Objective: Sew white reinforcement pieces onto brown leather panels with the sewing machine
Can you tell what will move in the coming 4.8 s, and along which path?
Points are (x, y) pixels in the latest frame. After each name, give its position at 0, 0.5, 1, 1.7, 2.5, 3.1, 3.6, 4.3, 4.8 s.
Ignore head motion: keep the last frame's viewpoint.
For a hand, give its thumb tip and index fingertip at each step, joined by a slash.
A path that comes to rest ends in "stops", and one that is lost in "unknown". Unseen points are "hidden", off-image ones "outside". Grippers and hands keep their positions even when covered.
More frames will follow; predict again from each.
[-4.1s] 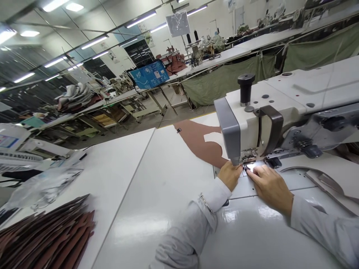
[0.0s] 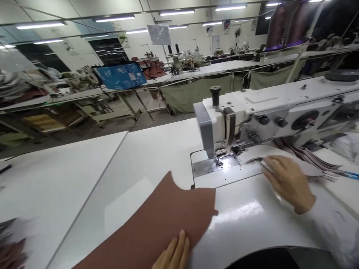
brown leather panel: outside (168, 208) (168, 208) (168, 208) (114, 239) (139, 192) (144, 177) (163, 171) (163, 171)
white curved reinforcement piece: (266, 152) (263, 152) (263, 153) (273, 164) (171, 195) (169, 175) (174, 176) (198, 169) (196, 170)
right hand: (264, 173)/(263, 160) (293, 172)/(294, 153) (293, 172)/(295, 155) (289, 174)/(282, 163) (224, 231)/(216, 212) (223, 209)/(211, 208) (221, 207)/(211, 206) (218, 201)/(212, 203) (218, 202)/(211, 202)

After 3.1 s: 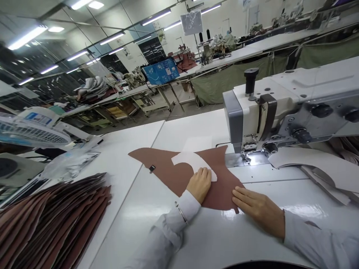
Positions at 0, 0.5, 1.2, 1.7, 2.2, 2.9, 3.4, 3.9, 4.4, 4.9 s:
brown leather panel: (171, 170) (175, 159) (190, 157) (189, 157) (190, 156) (190, 157) (190, 156) (198, 144) (202, 140) (203, 139)
white curved reinforcement piece: (195, 161) (199, 163) (221, 159) (220, 160) (221, 160) (220, 160) (219, 159) (227, 149) (227, 145) (226, 144)
left hand: (204, 177)/(209, 173) (221, 179)/(225, 171) (234, 184)/(240, 185) (232, 184)/(239, 181) (232, 183)/(239, 182) (233, 184)/(240, 182) (229, 186)/(239, 184) (237, 173)/(246, 173) (239, 169)/(247, 169) (240, 167)/(246, 168)
right hand: (245, 204)/(232, 200) (244, 202)/(232, 198) (241, 196)/(233, 196) (240, 196)/(233, 195) (240, 196)/(233, 195) (249, 188)/(241, 186) (246, 189)/(239, 191) (254, 176)/(245, 178) (254, 172)/(246, 174) (254, 172)/(245, 172)

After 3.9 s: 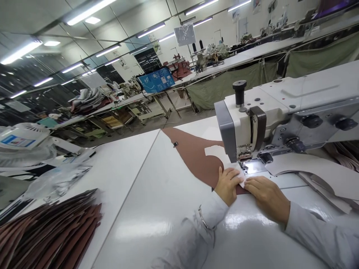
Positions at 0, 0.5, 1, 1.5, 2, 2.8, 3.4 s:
brown leather panel: (194, 154) (198, 148) (199, 147) (199, 146) (200, 146) (199, 146) (197, 144)
white curved reinforcement piece: (224, 156) (224, 152) (223, 151) (223, 150) (234, 165) (230, 164) (219, 143)
left hand: (235, 183)/(244, 183) (237, 178)/(245, 178) (238, 177)/(244, 177) (242, 177)/(243, 176) (242, 176)/(245, 180) (247, 186)/(246, 183) (241, 173)/(241, 172)
right hand: (252, 186)/(243, 189) (252, 182)/(244, 185) (252, 181)/(243, 182) (253, 180)/(243, 181) (239, 204)/(234, 194) (256, 191)/(250, 187) (253, 175)/(246, 174)

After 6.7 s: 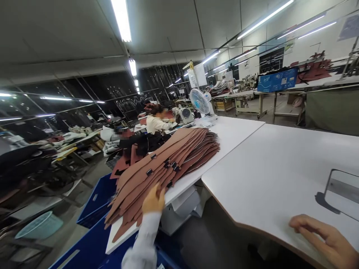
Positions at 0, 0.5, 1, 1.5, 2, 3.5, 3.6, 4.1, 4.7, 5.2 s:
brown leather panel: (151, 162) (150, 159) (246, 136) (338, 152) outside (324, 147) (332, 148) (336, 145) (333, 145) (342, 142)
white curved reinforcement piece: outside outside outside outside hidden (332, 174) (343, 179) (336, 179) (344, 178) (353, 173)
left hand: (164, 188)/(161, 182) (187, 137)/(184, 132) (254, 164)/(259, 165) outside unknown

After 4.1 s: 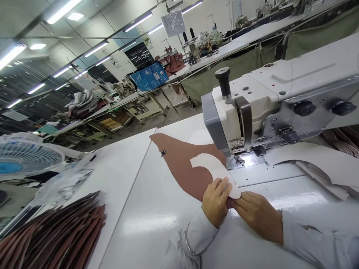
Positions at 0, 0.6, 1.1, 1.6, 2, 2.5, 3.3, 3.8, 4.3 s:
brown leather panel: (182, 162) (184, 159) (191, 147) (193, 144) (193, 143) (193, 142) (195, 143) (194, 143) (192, 140)
white curved reinforcement piece: (215, 166) (218, 160) (220, 150) (219, 149) (220, 150) (226, 157) (227, 160) (227, 161) (221, 153)
left hand: (226, 191)/(232, 186) (229, 185)/(237, 181) (234, 170)/(241, 170) (235, 169)/(240, 168) (236, 170)/(240, 170) (240, 171)/(243, 171) (243, 174)/(244, 177) (243, 178)/(244, 179) (238, 170)/(242, 170)
right hand: (238, 205)/(234, 209) (240, 196)/(239, 201) (242, 181)/(239, 184) (244, 180)/(240, 184) (242, 181)/(240, 186) (243, 191)/(234, 185) (242, 195)/(232, 188) (257, 183)/(247, 179) (252, 172)/(242, 170)

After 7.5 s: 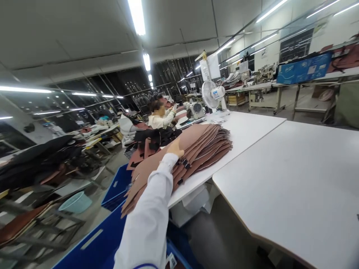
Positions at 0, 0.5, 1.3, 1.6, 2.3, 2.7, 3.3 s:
brown leather panel: (160, 157) (201, 165) (344, 193) outside (317, 176) (327, 159) (338, 162)
white curved reinforcement piece: hidden hidden hidden hidden outside (348, 172) outside

